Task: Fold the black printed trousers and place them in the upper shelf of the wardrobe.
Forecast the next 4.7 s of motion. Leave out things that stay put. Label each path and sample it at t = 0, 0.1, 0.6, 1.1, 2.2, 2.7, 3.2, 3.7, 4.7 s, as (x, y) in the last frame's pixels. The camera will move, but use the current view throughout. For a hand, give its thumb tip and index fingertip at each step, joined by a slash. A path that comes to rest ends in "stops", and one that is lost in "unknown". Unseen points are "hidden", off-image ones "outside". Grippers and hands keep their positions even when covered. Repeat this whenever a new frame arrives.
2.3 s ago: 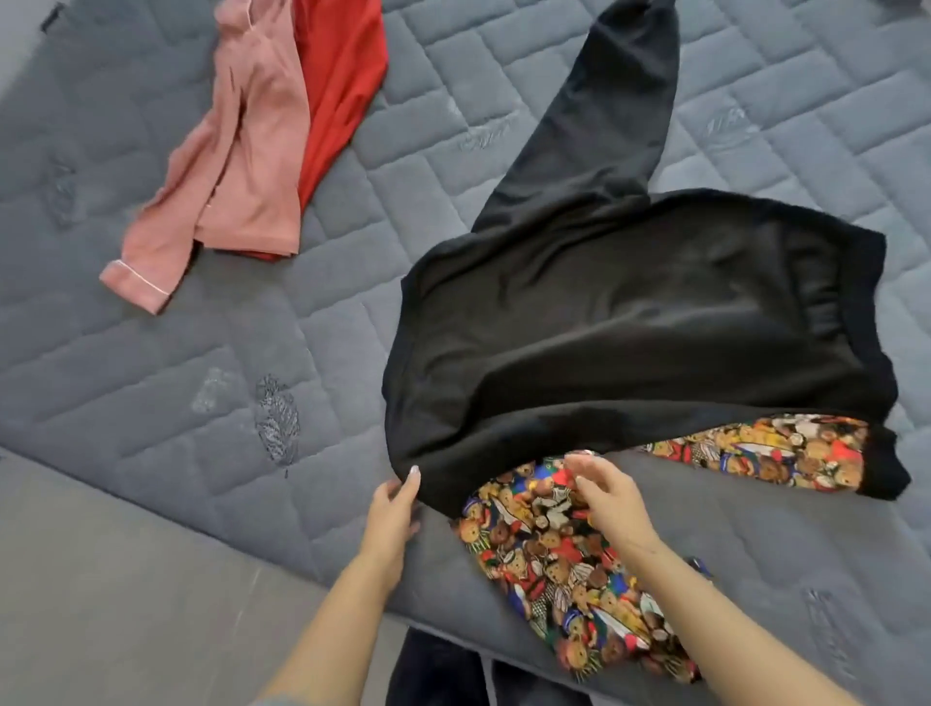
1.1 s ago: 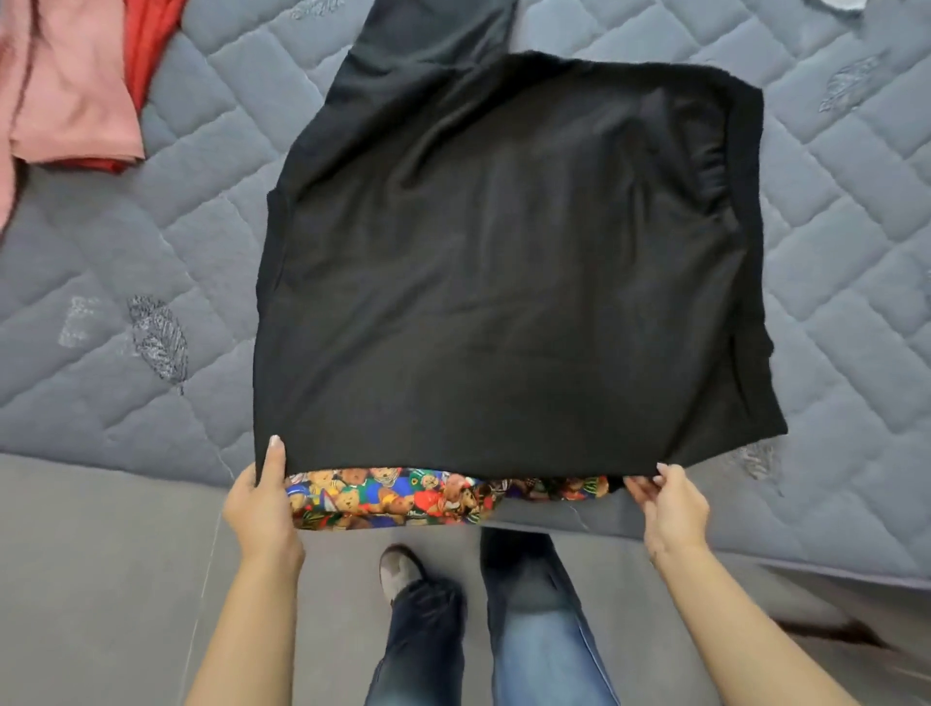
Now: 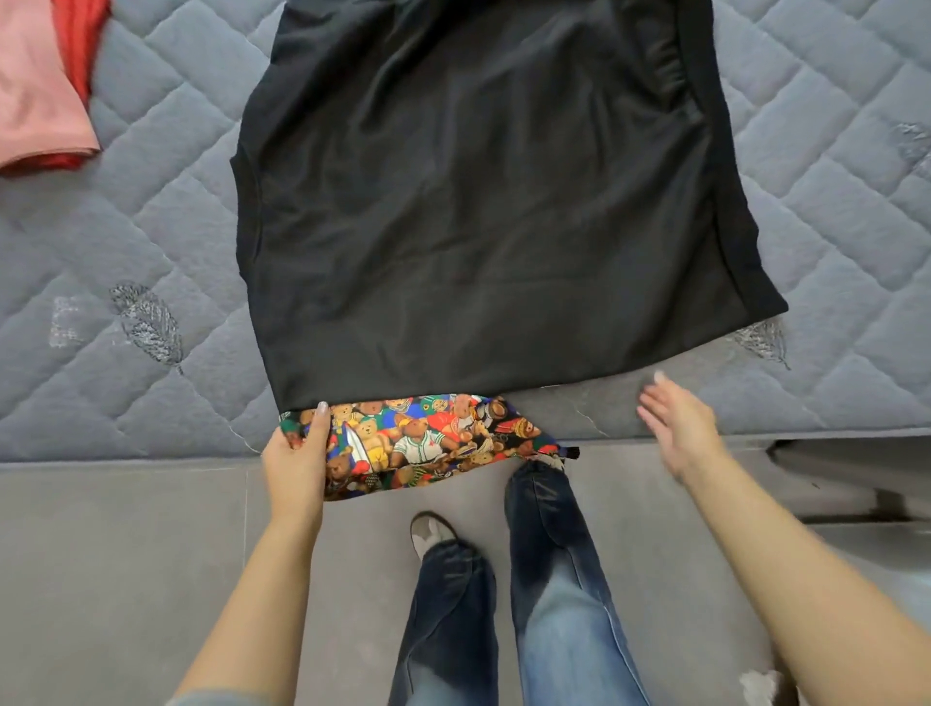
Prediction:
black sweatshirt with teddy bear print: (495, 204) (493, 202) (514, 238) (524, 155) (519, 163) (523, 152) (508, 159) (429, 135) (502, 110)
left hand: (320, 401)/(323, 418) (316, 382)/(320, 404) (339, 457)/(352, 483) (292, 230)/(330, 243) (551, 267)/(532, 221) (558, 263)/(540, 211) (357, 314)/(350, 303) (312, 248)/(326, 248) (449, 196)/(454, 207)
right hand: (651, 384)/(650, 384) (658, 314)/(643, 317) (724, 375)/(723, 383) (792, 216)/(769, 215) (660, 245)/(663, 210) (675, 263)/(687, 229) (513, 333)/(501, 321) (422, 209)/(423, 232) (619, 155)/(599, 154)

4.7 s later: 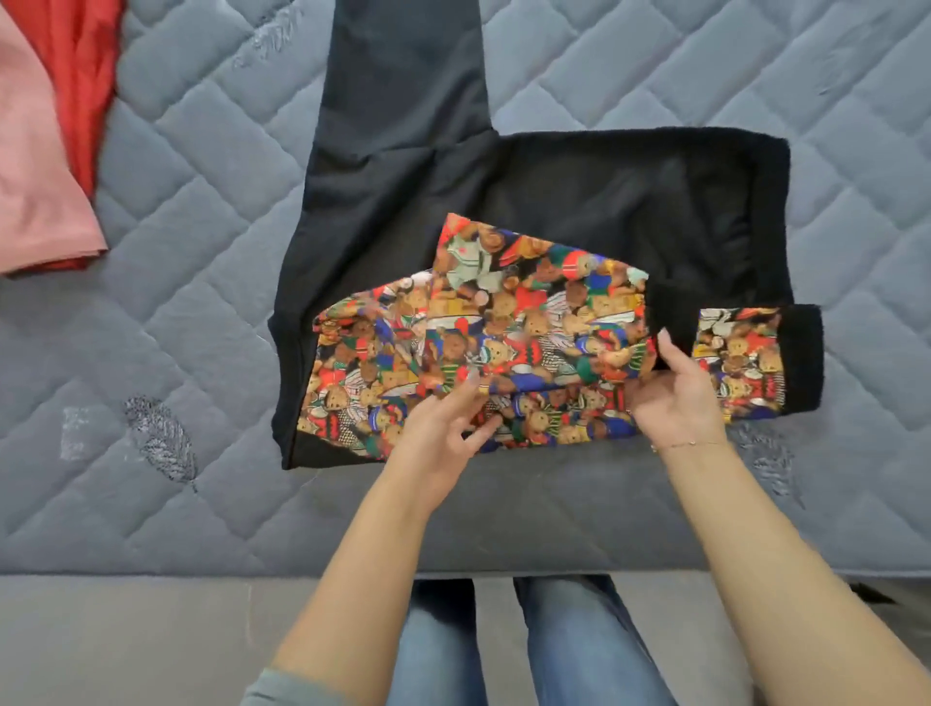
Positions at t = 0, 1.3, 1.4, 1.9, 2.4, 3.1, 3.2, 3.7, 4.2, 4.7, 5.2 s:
black sweatshirt with teddy bear print: (538, 277) (562, 279) (551, 284) (550, 277) (566, 289) (548, 333) (551, 328) (549, 336) (549, 343) (524, 336) (483, 334)
left hand: (481, 378)/(484, 373) (580, 345)/(560, 308) (550, 354)/(529, 304) (507, 283)/(508, 259) (528, 163)/(512, 141) (542, 337)/(558, 317) (539, 339)/(556, 323) (587, 303)/(572, 265) (552, 306)/(558, 275) (303, 279)/(306, 272) (280, 300)/(279, 275)
right hand: (656, 330)/(636, 320) (640, 339)/(672, 292) (620, 349)/(637, 299) (687, 278)/(695, 229) (705, 152)/(708, 138) (762, 337)/(737, 317) (780, 337)/(752, 318) (622, 291)/(619, 254) (669, 274)/(696, 247) (359, 341)/(355, 286) (347, 356)/(341, 308)

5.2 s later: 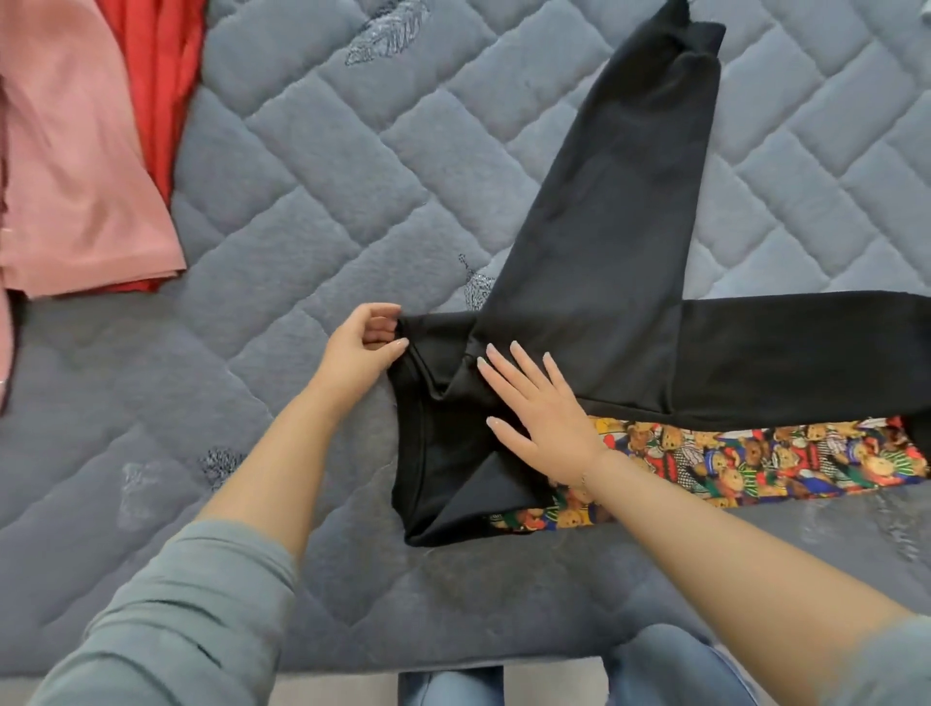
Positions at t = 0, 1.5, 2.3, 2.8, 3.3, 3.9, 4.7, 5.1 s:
black sweatshirt with teddy bear print: (669, 400) (677, 395) (713, 367) (754, 407) (817, 467) (728, 415) (720, 404) (751, 420)
left hand: (405, 342)/(399, 312) (603, 371)/(580, 322) (571, 315)/(508, 256) (632, 440)/(627, 419) (708, 443)/(668, 437) (692, 405)/(667, 351) (762, 489)/(731, 390) (748, 465)/(758, 426)
right hand: (490, 413)/(482, 356) (657, 356)/(661, 309) (716, 157)/(675, 160) (886, 340)/(807, 313) outside outside outside outside

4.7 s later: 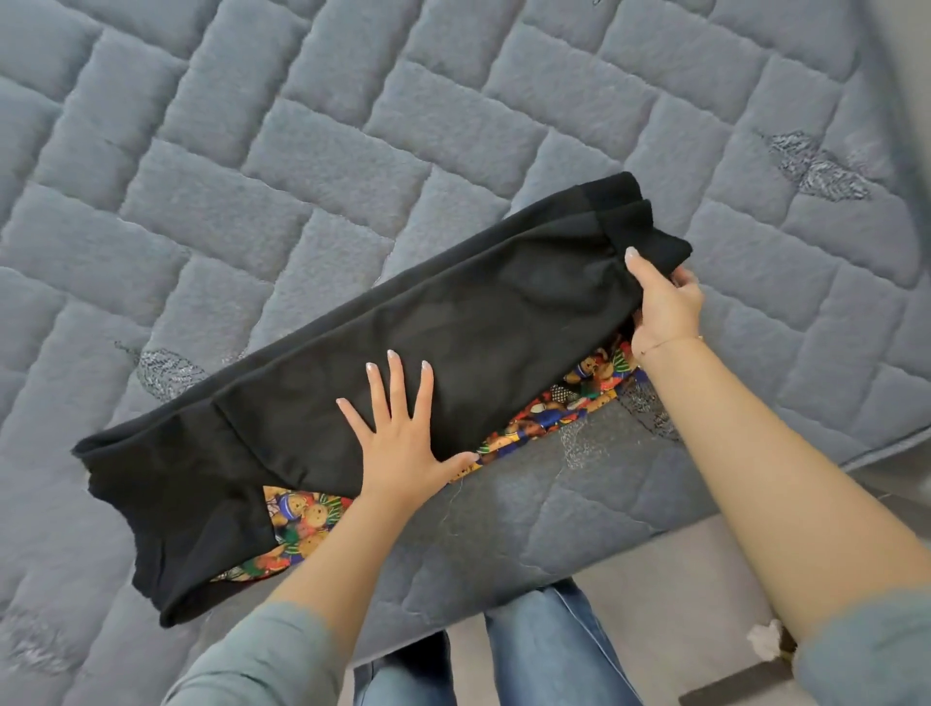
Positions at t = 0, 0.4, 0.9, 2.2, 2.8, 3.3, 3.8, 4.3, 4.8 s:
black sweatshirt with teddy bear print: (400, 386) (416, 397) (403, 398) (405, 395) (317, 446) (223, 498) (217, 488) (235, 474) (135, 541)
left hand: (476, 447)/(421, 362) (433, 439)/(448, 391) (402, 354)/(382, 322) (504, 369)/(508, 328) (342, 375)/(377, 343) (94, 510)/(168, 480) (116, 527)/(92, 508) (143, 544)/(160, 542) (20, 628)/(31, 610)
right hand: (622, 250)/(646, 257) (664, 304)/(678, 296) (640, 284)/(682, 238) (612, 262)/(644, 248) (461, 361)/(452, 353) (165, 438)/(184, 442) (256, 442)/(246, 389) (253, 469)/(249, 411) (183, 590)/(121, 550)

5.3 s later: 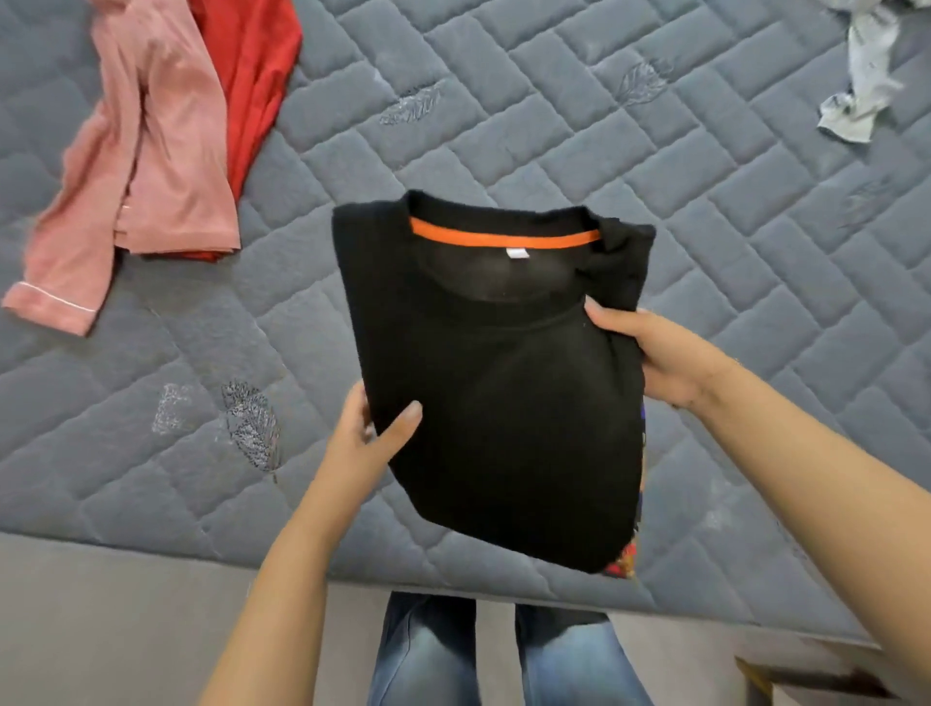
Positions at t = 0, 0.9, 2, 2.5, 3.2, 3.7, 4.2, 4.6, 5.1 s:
black sweatshirt with teddy bear print: (502, 386) (503, 394) outside hidden hidden hidden hidden hidden hidden
left hand: (419, 408)/(401, 368) (430, 470)/(422, 464) outside unknown
right hand: (581, 304)/(551, 308) (583, 461)/(582, 461) outside unknown

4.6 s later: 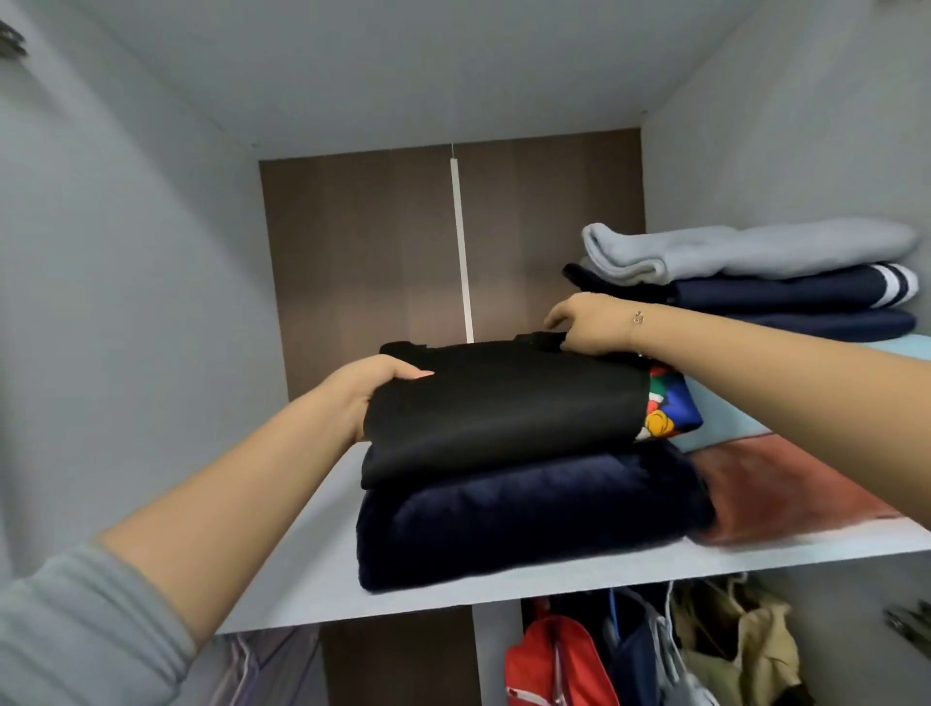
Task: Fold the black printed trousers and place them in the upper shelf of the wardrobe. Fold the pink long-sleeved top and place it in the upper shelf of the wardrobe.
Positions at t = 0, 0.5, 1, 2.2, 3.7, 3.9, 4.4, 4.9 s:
black sweatshirt with teddy bear print: (509, 408) (515, 434) (516, 424) hidden hidden hidden hidden hidden
left hand: (432, 387)/(428, 391) (501, 389)/(498, 376) (482, 399)/(501, 391) unknown
right hand: (556, 341)/(543, 330) (517, 385)/(521, 369) (576, 403)/(557, 390) unknown

